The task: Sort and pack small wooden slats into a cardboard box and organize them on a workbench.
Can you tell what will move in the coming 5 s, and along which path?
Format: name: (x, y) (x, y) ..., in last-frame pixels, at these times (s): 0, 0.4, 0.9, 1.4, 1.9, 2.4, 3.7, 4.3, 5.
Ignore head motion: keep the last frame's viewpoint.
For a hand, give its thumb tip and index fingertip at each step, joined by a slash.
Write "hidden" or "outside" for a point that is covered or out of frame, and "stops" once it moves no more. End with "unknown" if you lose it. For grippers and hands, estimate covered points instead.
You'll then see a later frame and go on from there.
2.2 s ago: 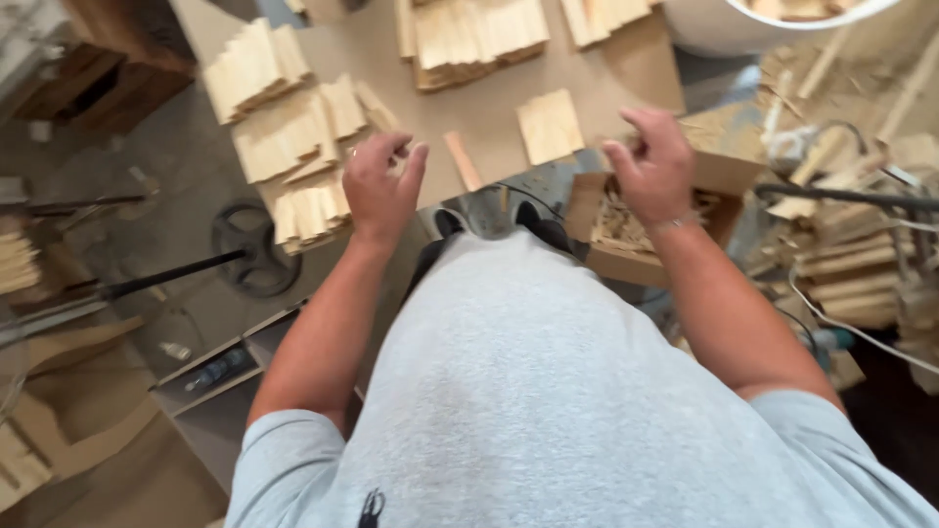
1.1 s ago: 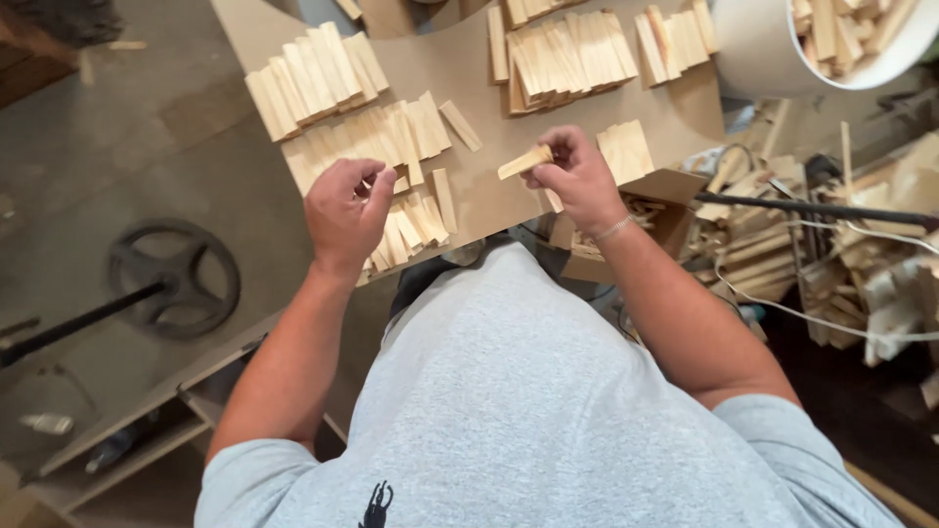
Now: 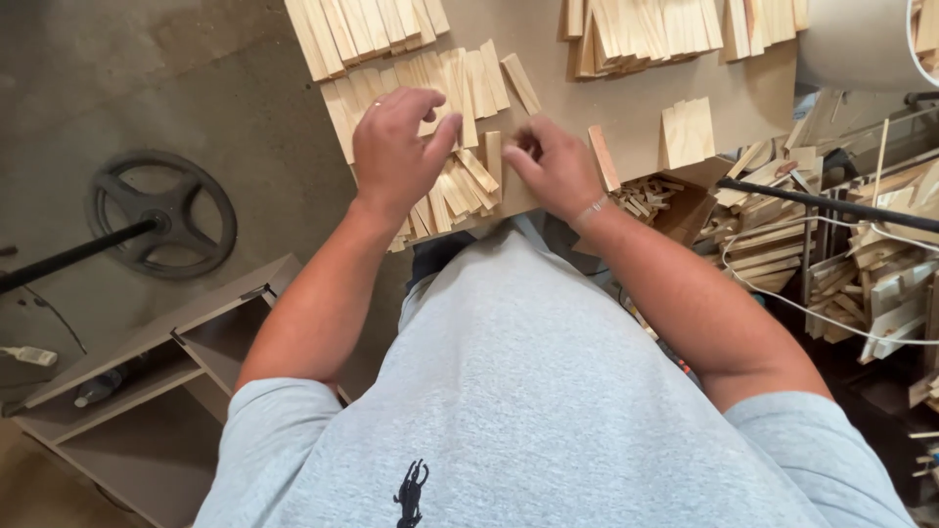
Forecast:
pale wooden slat: (494, 161) (521, 153) (609, 206) (627, 150) (615, 153) (616, 144) (611, 177) (609, 158) (596, 158)
left hand: (457, 113)/(447, 104) (453, 116)/(439, 107) (583, 200)/(592, 195) (620, 208)/(617, 160) (613, 193)/(615, 167) (617, 202)/(601, 163) (611, 194)/(608, 189) (600, 218)/(597, 176) (585, 202)/(595, 177)
right hand: (508, 149)/(514, 150) (520, 134)/(525, 113) (623, 222)/(636, 199) (635, 172)/(644, 173) (626, 176)/(621, 169) (616, 173)/(629, 155) (620, 223)/(624, 193) (617, 187)/(626, 184) (594, 198)/(606, 185)

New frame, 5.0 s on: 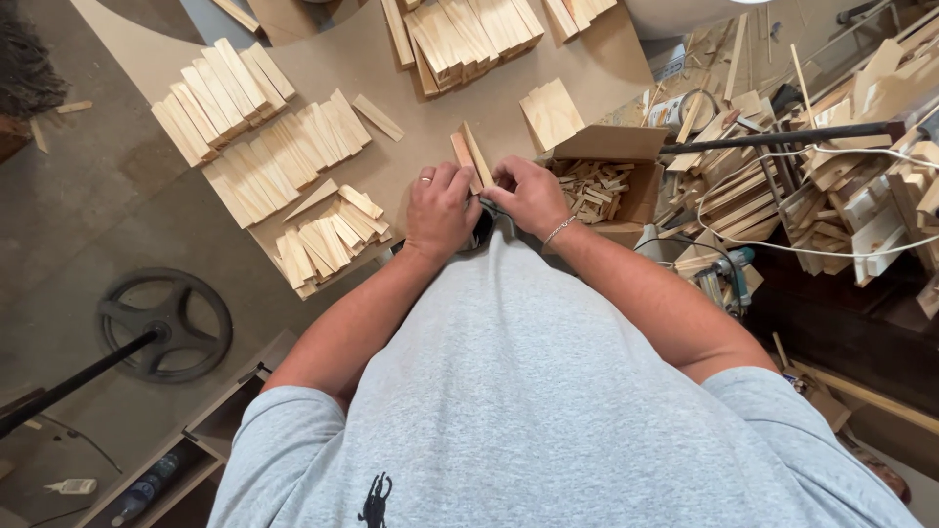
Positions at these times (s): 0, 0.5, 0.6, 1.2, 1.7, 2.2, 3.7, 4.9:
pale wooden slat: (477, 155) (474, 153) (472, 149) (474, 153) (476, 145) (492, 81) (456, 12) hidden
left hand: (477, 198)/(473, 172) (478, 195)/(474, 175) (479, 191)/(472, 173) (484, 192)/(476, 171) (488, 190)/(480, 184) (483, 199)/(469, 189) stops
right hand: (486, 191)/(494, 178) (484, 188)/(494, 180) (479, 183)/(490, 173) (495, 189)/(484, 174) (485, 174)/(489, 168) (497, 100)/(502, 82) (477, 31)/(468, 29) (385, 116)/(388, 99)

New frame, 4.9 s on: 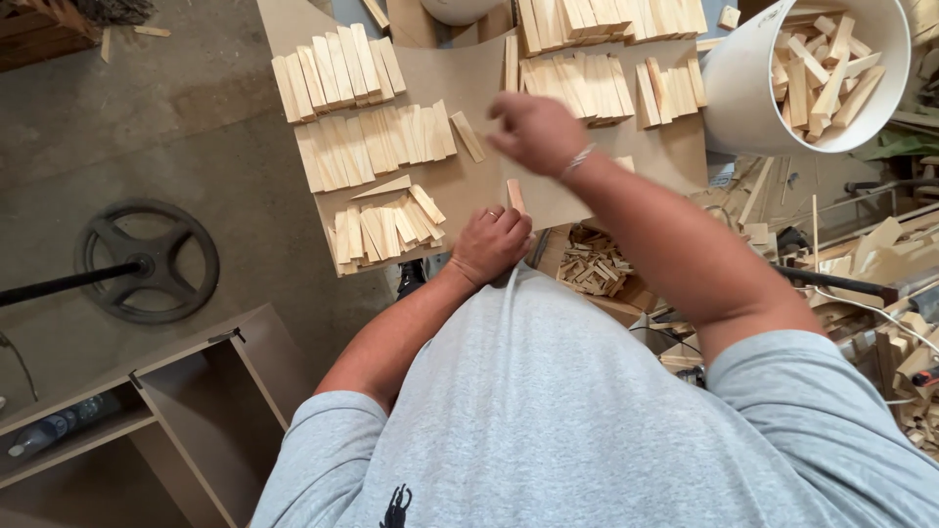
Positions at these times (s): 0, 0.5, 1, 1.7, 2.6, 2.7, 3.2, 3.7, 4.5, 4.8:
reddish wooden slat: (516, 198) (516, 196) (513, 195) (508, 201) (489, 204) (489, 204) (500, 193) (502, 195) stops
pale wooden slat: (468, 136) (503, 166) (535, 194) (532, 208) (530, 202) (527, 200) (521, 203) (521, 203) (523, 193) (521, 183)
left hand: (532, 229)/(523, 225) (526, 233)/(524, 223) (531, 230)/(521, 229) (541, 236)/(535, 221) (524, 240)/(521, 231) (524, 241)/(520, 231) (537, 232)/(531, 216) (532, 232)/(529, 223) (530, 238)/(521, 227) (429, 200)/(419, 185)
right hand: (481, 135)/(487, 121) (472, 131)/(474, 130) (545, 207)/(551, 197) (547, 230)/(544, 220) (528, 223)/(551, 219) (532, 215)/(548, 217) (536, 213)/(541, 219) (539, 221)/(538, 224) (534, 222)/(546, 201) (529, 203)/(542, 194)

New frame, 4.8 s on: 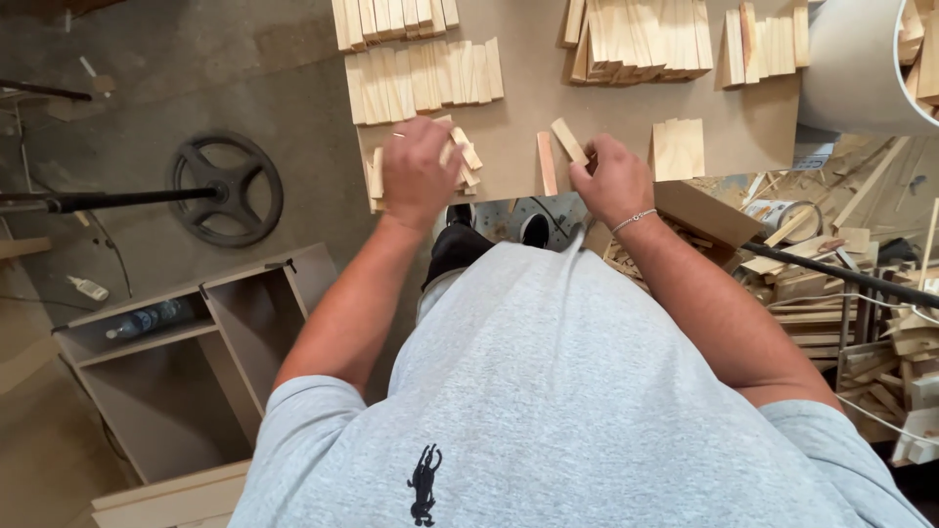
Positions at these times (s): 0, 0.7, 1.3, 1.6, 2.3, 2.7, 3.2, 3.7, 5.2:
reddish wooden slat: (547, 163) (547, 163) (547, 163) (547, 163) (548, 160) (553, 159) (555, 153) (558, 155) (572, 159)
pale wooden slat: (569, 144) (505, 68) stops
tapered pale wooden slat: (437, 122) (438, 129) (475, 140) (526, 153) (559, 174) (565, 165) (566, 165) (568, 164) (648, 147)
left hand: (465, 148)/(456, 130) (415, 131)/(413, 133) (451, 136)/(448, 139) (503, 153)/(508, 147) (552, 200)/(548, 188) (563, 202)/(562, 185) (564, 190)/(568, 171) (569, 195)/(574, 167) (575, 205)/(586, 174)
right hand: (572, 165)/(589, 157) (498, 87)/(511, 90) (483, 139)/(479, 134) (540, 170)/(540, 156) (565, 193)/(564, 191) (573, 176)/(572, 171) (576, 176)/(577, 157) (593, 169)/(586, 154) (652, 174)/(652, 160)

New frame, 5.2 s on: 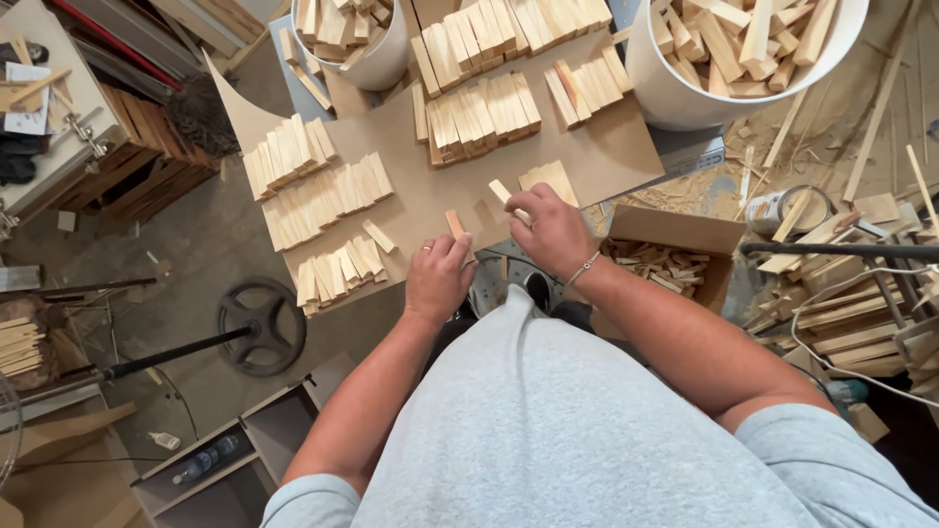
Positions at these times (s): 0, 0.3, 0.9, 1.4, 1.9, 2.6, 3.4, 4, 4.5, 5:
tapered pale wooden slat: (508, 199) (529, 167) hidden hidden (624, 159) (624, 159) (624, 159) (624, 159) (633, 143) (642, 148)
small bunch of wooden slats: (550, 185) (550, 185) (550, 185) (554, 184) (581, 179) (527, 186) (299, 10) outside stops
left hand: (474, 266)/(469, 236) (470, 264)/(465, 238) (462, 264)/(458, 239) (461, 262)/(457, 235) (459, 262)/(456, 233) (447, 259)/(448, 237) (301, 287)/(299, 280) (304, 267)/(301, 260) (406, 281)/(405, 278) (422, 306)/(421, 301)
right hand: (512, 222)/(509, 210) (544, 199)/(535, 180) (661, 103)/(671, 84) (541, 212)/(567, 195) (576, 202)/(597, 189) (528, 208)/(548, 192) (282, 31)/(307, 1) (454, 209)/(471, 218) (637, 163)/(643, 153) (644, 163)/(650, 154)

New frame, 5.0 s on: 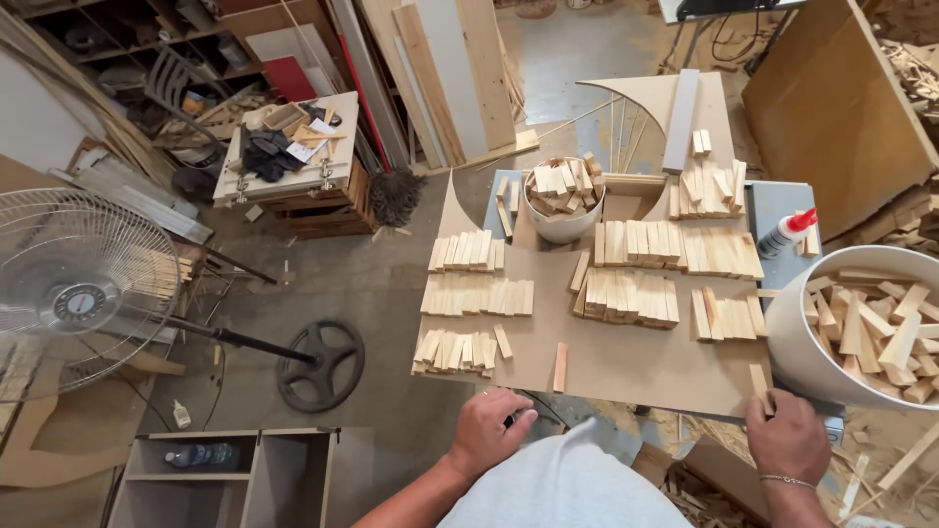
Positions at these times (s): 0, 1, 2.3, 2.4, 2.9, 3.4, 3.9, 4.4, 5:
tapered pale wooden slat: (761, 389) (780, 375) (780, 375) (780, 375) hidden hidden hidden hidden hidden
open cardboard box of wood pieces: (704, 487) (704, 487) (704, 487) (704, 487) (704, 487) (731, 503) (734, 491) (717, 508) (703, 509)
left hand: (532, 412)/(530, 408) (506, 439)/(506, 434) outside outside outside outside outside outside (727, 489)/(727, 483)
right hand: (760, 402)/(766, 398) outside outside outside outside outside (678, 513)/(688, 518) outside (714, 524)/outside

